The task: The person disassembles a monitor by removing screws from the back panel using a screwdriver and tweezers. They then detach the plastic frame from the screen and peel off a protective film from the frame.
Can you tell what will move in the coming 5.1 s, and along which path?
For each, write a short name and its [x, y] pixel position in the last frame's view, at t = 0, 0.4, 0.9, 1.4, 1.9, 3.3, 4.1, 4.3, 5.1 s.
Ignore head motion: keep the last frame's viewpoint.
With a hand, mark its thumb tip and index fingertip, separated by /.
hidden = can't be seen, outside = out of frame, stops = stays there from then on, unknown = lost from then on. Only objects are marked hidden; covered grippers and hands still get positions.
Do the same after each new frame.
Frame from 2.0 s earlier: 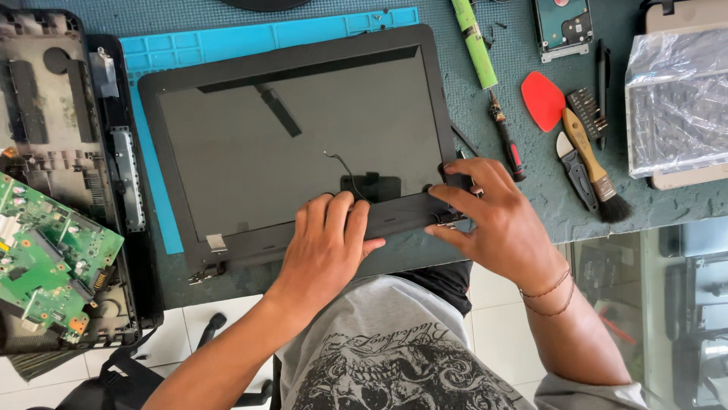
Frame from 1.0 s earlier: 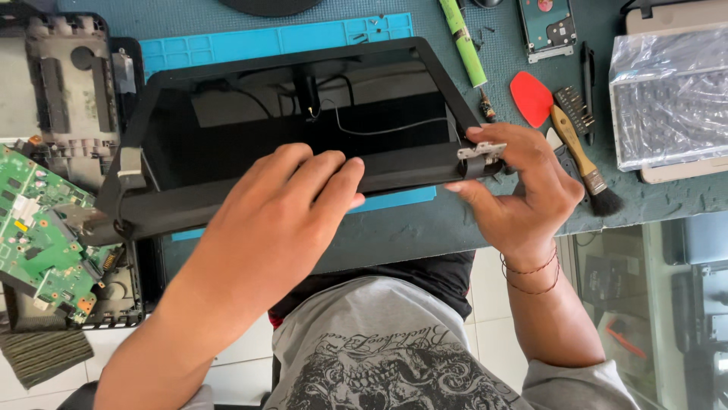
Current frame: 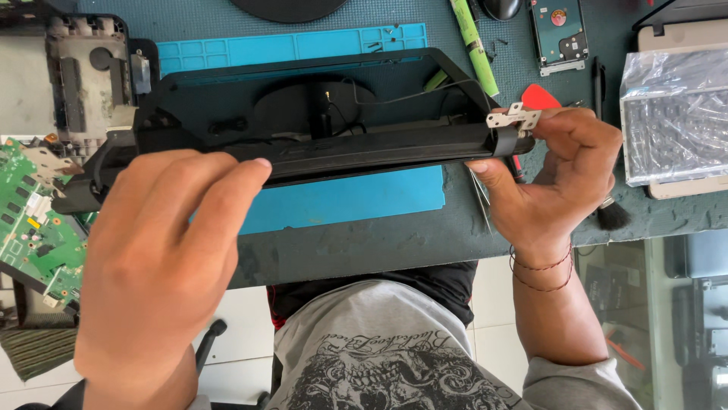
black laptop screen assembly: [301, 123] [301, 121] [304, 128] [312, 147] [314, 146] [307, 147] [328, 142] [346, 139] [347, 138]
black-handled metal pry tool: [578, 175] [578, 175] [578, 175] [578, 175] [578, 175] [578, 175] [578, 175] [586, 169] [545, 214]
left hand: [217, 179]/[257, 175] [218, 187]/[265, 182] [187, 224]/[237, 204] [398, 244]/[396, 198] [392, 239]/[403, 206] [420, 245]/[414, 211] [444, 249]/[424, 233] [464, 264]/[446, 253] [472, 252]/[482, 216]
right hand: [475, 171]/[549, 134] [474, 178]/[545, 144] [469, 197]/[536, 160] [446, 234]/[488, 208] [439, 226]/[454, 220] [450, 251]/[442, 200] [484, 209]/[489, 201] [561, 195]/[588, 176] [533, 216]/[531, 206]

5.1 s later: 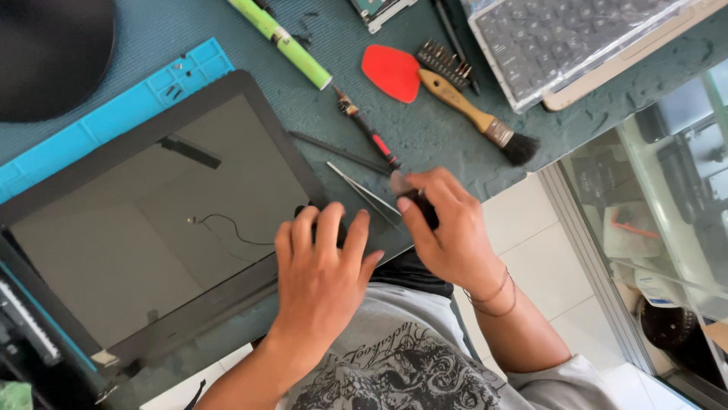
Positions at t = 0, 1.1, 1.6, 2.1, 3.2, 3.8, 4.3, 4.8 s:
black laptop screen assembly: [165, 222] [146, 238] [143, 232] [155, 234] [141, 243] [156, 233] [155, 245] [148, 241]
black-handled metal pry tool: [416, 200] [369, 278] [361, 284] [381, 314] [353, 288] [369, 269] [362, 259] [360, 265]
left hand: [376, 258]/[361, 224] [296, 313]/[299, 303] [311, 326]/[305, 315] [336, 292]/[327, 294] [305, 349]/[301, 332] [337, 313]/[325, 308] [341, 293]/[333, 292] [335, 306]/[324, 306]
right hand: [407, 206]/[406, 191] [347, 277]/[320, 252] [347, 297]/[313, 270] [331, 311]/[339, 324] [330, 289]/[301, 272] [340, 263]/[315, 256] [342, 249]/[319, 252] [325, 254]/[340, 285]

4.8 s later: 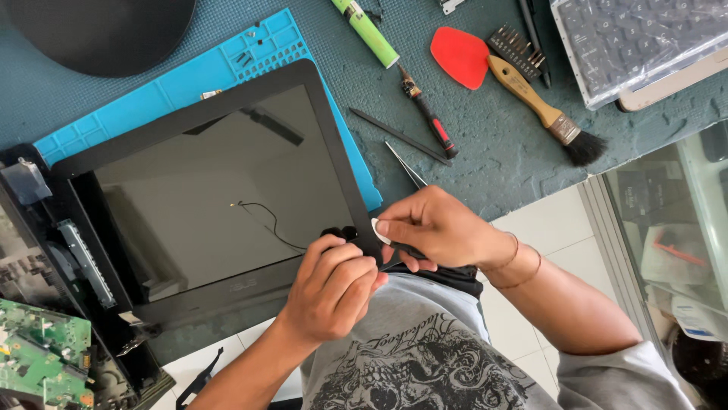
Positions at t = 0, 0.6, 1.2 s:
black laptop screen assembly: [216, 196] [212, 198] [202, 194]
left hand: [385, 282]/[372, 282] [382, 276]/[367, 282] [375, 299]/[363, 293]
right hand: [377, 231]/[388, 264] [380, 244]/[410, 275] [370, 251]/[389, 283]

